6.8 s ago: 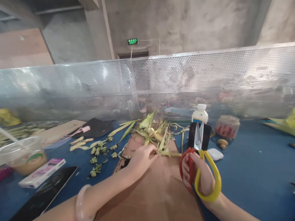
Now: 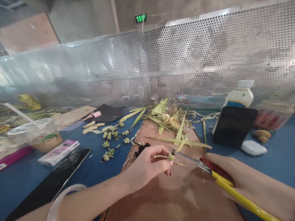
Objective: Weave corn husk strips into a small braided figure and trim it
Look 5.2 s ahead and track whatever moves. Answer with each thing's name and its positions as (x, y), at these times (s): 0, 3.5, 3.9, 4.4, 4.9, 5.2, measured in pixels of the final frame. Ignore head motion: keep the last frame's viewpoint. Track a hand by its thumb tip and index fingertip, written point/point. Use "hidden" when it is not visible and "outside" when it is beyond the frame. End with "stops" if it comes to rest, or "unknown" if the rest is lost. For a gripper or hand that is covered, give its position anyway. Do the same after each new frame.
red and yellow handled scissors: hidden (213, 169) (208, 168) (206, 169) stops
small braided corn husk figure: (171, 158) (173, 152) (175, 158) (175, 160) (175, 162) (175, 163)
left hand: (172, 163)/(172, 164) (174, 158)/(181, 157) (178, 163)/(182, 164) (179, 165)/(181, 166) (178, 167)/(180, 166) (180, 168)/(182, 166)

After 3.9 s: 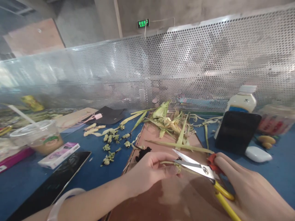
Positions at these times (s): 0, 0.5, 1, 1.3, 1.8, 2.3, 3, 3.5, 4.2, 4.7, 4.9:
small braided corn husk figure: (177, 165) (178, 166) (178, 168) (178, 169) (175, 160) (165, 147) (169, 153) (169, 153) (170, 154) (169, 152) (169, 152)
left hand: (180, 169)/(185, 170) (181, 171)/(184, 173) (181, 173)/(183, 173) (182, 175)/(185, 173) (177, 164)/(181, 162) (166, 148)/(168, 145) (169, 152)/(169, 151) (170, 153)/(170, 153) (171, 155)/(170, 153) (170, 153)/(167, 150) (170, 153)/(166, 150)
right hand: (213, 185)/(213, 172) (215, 183)/(212, 170) (213, 185)/(210, 172) (217, 187)/(214, 180) (213, 177)/(217, 175) (208, 175)/(216, 181) (209, 180)/(215, 184) (207, 181)/(214, 183) (211, 184)/(220, 189) (209, 184)/(220, 192) (208, 183)/(222, 193)

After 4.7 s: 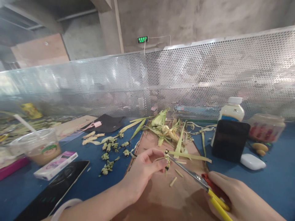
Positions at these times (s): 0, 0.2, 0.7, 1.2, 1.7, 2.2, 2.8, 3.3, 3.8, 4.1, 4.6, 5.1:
right hand: (207, 193)/(218, 201) (206, 192)/(220, 201) (207, 192)/(216, 199) (206, 192)/(215, 198) (205, 192)/(213, 195) (204, 192)/(213, 197) (203, 187)/(213, 189) (203, 191)/(211, 188) (204, 190)/(210, 190) (205, 191)/(212, 194) (208, 190)/(211, 188) (208, 188)/(214, 189)

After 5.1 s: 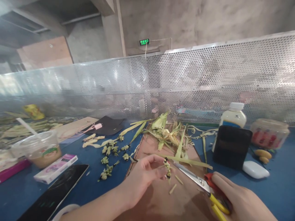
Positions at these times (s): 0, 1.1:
left hand: (168, 168)/(166, 166) (170, 174)/(170, 169)
right hand: (208, 197)/(215, 198) (209, 197)/(210, 192)

